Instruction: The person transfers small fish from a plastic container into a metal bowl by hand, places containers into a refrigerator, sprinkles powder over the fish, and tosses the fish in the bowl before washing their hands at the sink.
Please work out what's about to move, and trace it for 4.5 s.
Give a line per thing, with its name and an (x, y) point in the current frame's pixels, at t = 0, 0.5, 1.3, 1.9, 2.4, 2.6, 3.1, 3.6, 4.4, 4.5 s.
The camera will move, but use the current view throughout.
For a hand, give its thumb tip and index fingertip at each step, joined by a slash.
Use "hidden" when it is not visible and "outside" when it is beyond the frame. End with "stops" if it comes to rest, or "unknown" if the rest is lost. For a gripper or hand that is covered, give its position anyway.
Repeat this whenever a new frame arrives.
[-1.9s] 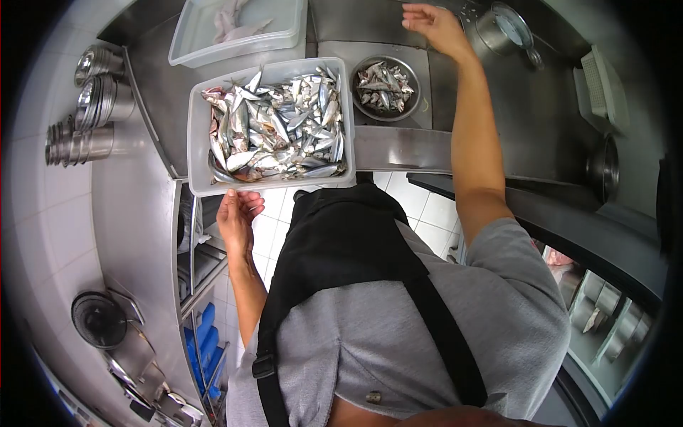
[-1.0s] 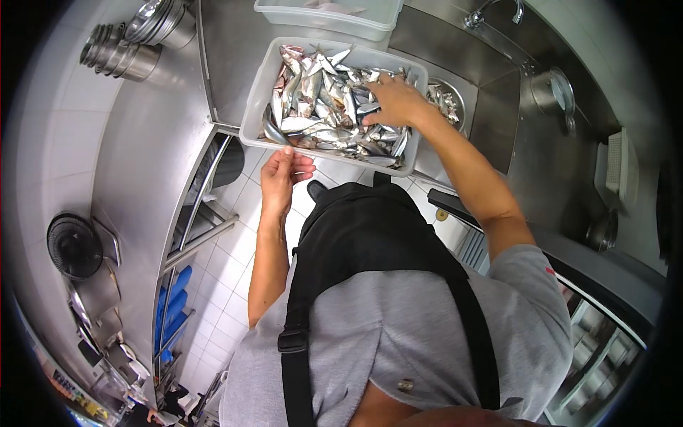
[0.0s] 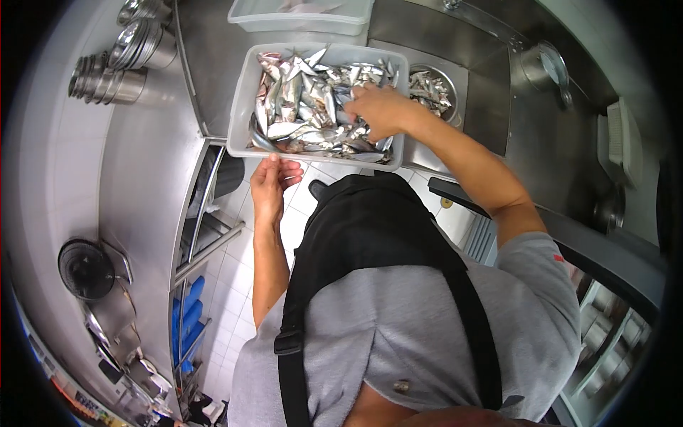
handful of small silver fish: hidden hidden (364, 119) (410, 70) hidden hidden hidden hidden hidden hidden
left hand: (273, 155)/(286, 161) (273, 154)/(286, 162) (273, 155)/(286, 162) (273, 155)/(285, 162) (273, 154)/(286, 160) (273, 155)/(286, 161) (271, 155)/(284, 162) (271, 156)/(284, 161) (237, 156)/(242, 157) (239, 155)/(244, 157)
right hand: (375, 139)/(356, 118) (369, 124)/(363, 121) (367, 124)/(365, 121) (410, 90)/(409, 76) (453, 64)/(454, 50) (430, 38)/(427, 27) (299, 67)/(292, 65) (312, 63)/(307, 56) (399, 77)/(398, 75) (334, 93)/(336, 92)

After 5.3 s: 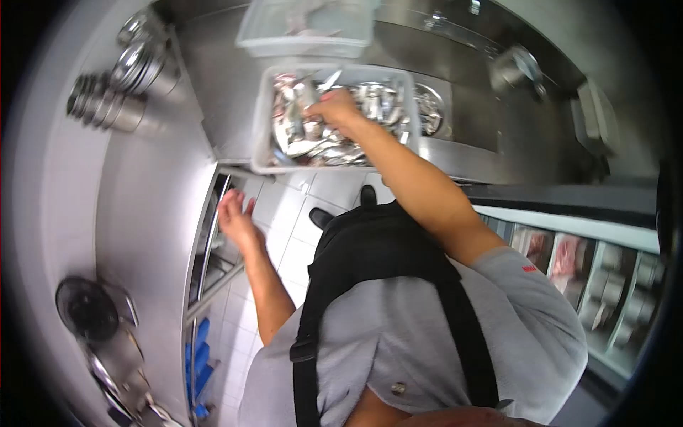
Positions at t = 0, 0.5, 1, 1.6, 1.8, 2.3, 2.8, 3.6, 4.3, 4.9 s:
clear plastic tub of small fish: (336, 117) (347, 119) (352, 123) (441, 226) (478, 267) (484, 263) (489, 260) (537, 234) stops
larger silver fish: (309, 101) (436, 76) hidden hidden hidden hidden hidden hidden hidden hidden
metal colander of prawns: hidden hidden hidden (558, 286) (558, 286) (546, 266) (543, 266) (541, 293) (530, 288) (527, 286)
left hand: (231, 196)/(232, 194) (307, 169)/(307, 174) (334, 168)/(336, 163) (400, 258)/(400, 248) (444, 284)/(445, 278) (467, 275)/(464, 269) (470, 269)/(467, 262) (514, 246)/(515, 247) (537, 227)/(536, 229) (532, 226)/(528, 225)
right hand: (307, 112)/(321, 101) (440, 82)/(444, 80) (415, 147)/(421, 146) (463, 287)/(466, 285) (481, 321)/(479, 320) (533, 273)/(527, 269) (526, 274)/(523, 272) (507, 323)/(504, 322) (496, 319)/(495, 317) (497, 313)/(495, 312)

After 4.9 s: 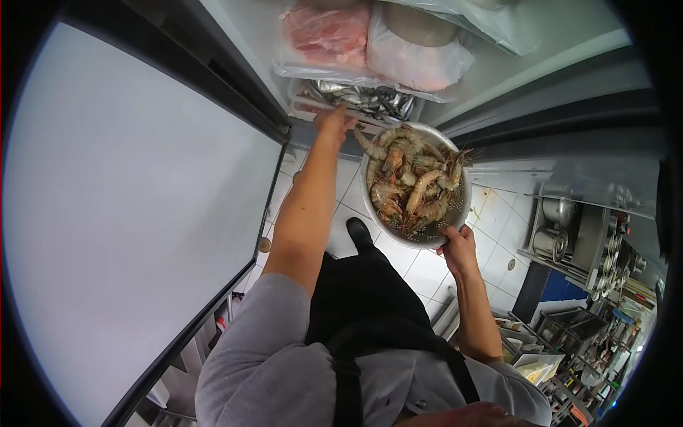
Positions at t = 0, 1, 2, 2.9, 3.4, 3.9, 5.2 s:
clear plastic tub of small fish: (355, 102) (330, 101) (361, 108) hidden hidden hidden hidden
metal colander of prawns: (415, 185) (376, 99) (383, 91) hidden hidden hidden hidden
gray refrigerator door: (139, 224) (139, 224) (169, 144) (600, 241) stops
left hand: (342, 107)/(342, 110) (299, 98)/(303, 105) (166, 347)/(168, 316) (243, 370)/(246, 361) (302, 383)/(305, 381) (410, 344)/(411, 339) (432, 380)/(433, 375)
right hand: (443, 228)/(440, 227) (387, 108)/(388, 107) (389, 236)/(387, 234) (316, 206)/(318, 197) (171, 352)/(172, 350) outside unknown

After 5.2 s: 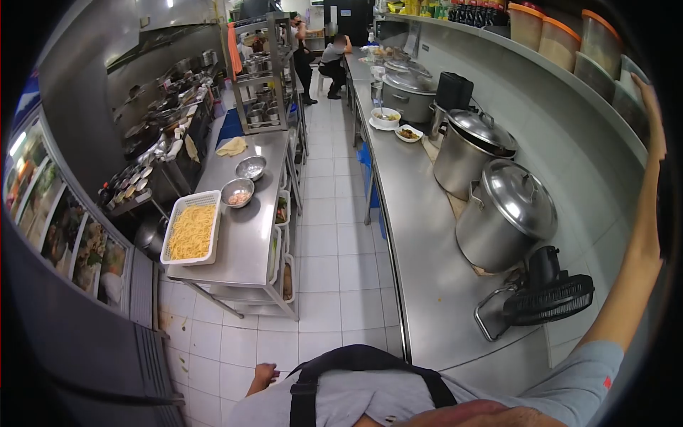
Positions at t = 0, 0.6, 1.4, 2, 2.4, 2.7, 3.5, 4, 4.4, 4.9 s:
round plastic tub of white powder: (632, 91) hidden (354, 408) outside hidden hidden hidden hidden hidden hidden
clear round plastic lid: hidden hidden (370, 411) outside hidden hidden hidden hidden hidden hidden
left hand: (281, 369)/(276, 369) (451, 194)/(469, 188) (344, 382)/(369, 401) outside unknown

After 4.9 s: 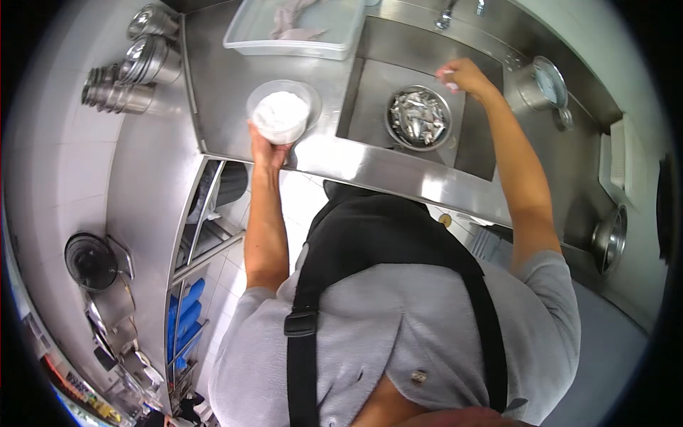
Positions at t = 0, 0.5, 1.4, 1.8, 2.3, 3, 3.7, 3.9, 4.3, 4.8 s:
round metal bowl of small fish: (418, 117) (418, 117) (435, 100) (446, 87) (452, 105) (462, 90) (456, 91) (464, 72) (445, 88) (451, 88)
left hand: (249, 118)/(273, 107) (254, 119)/(256, 113) (400, 98)/(399, 99) (403, 87)/(399, 91) (406, 103)/(403, 107) (402, 95)/(401, 99) (411, 92)/(410, 98) (412, 80)/(409, 86) (402, 96)/(399, 103) (403, 88)/(403, 93)
right hand: (443, 78)/(438, 75) (443, 83)/(442, 82) (470, 84)/(466, 81) (494, 79)/(488, 77) (492, 76)/(486, 73) (518, 60)/(509, 52) (537, 104)/(533, 92) (547, 110)/(543, 99) (519, 90)/(514, 82) (524, 38)/(516, 31)

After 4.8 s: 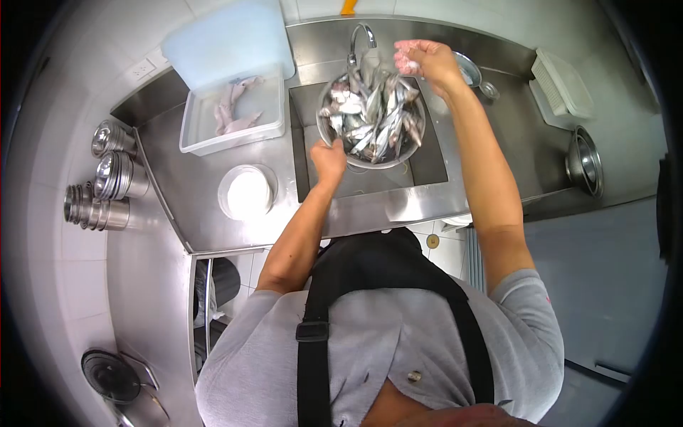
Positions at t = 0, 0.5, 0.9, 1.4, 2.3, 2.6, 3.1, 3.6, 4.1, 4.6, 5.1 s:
round metal bowl of small fish: (370, 120) (360, 126) (365, 124) (346, 144) (348, 144) (357, 131) (369, 123) (376, 118) (370, 122) (363, 121) (367, 114)
small silver fish: hidden hidden hidden (404, 131) (394, 110) (378, 112) hidden hidden hidden hidden hidden
left hand: (335, 138)/(336, 142) (330, 146)/(329, 153) (333, 148)/(334, 152) (326, 167)/(327, 167) (327, 163)/(328, 165) (333, 153)/(335, 155) (327, 132)/(327, 148) (327, 125)/(329, 140) (321, 130)/(329, 143) stops
right hand: (404, 48)/(397, 46) (392, 58)/(386, 57) (384, 57)/(378, 55) (401, 136)/(400, 140) (394, 112)/(396, 114) (383, 101)/(379, 98) (413, 128)/(416, 129) (418, 126)/(420, 125) (413, 127)/(415, 125) (407, 124)/(409, 124) (413, 125)/(414, 124)

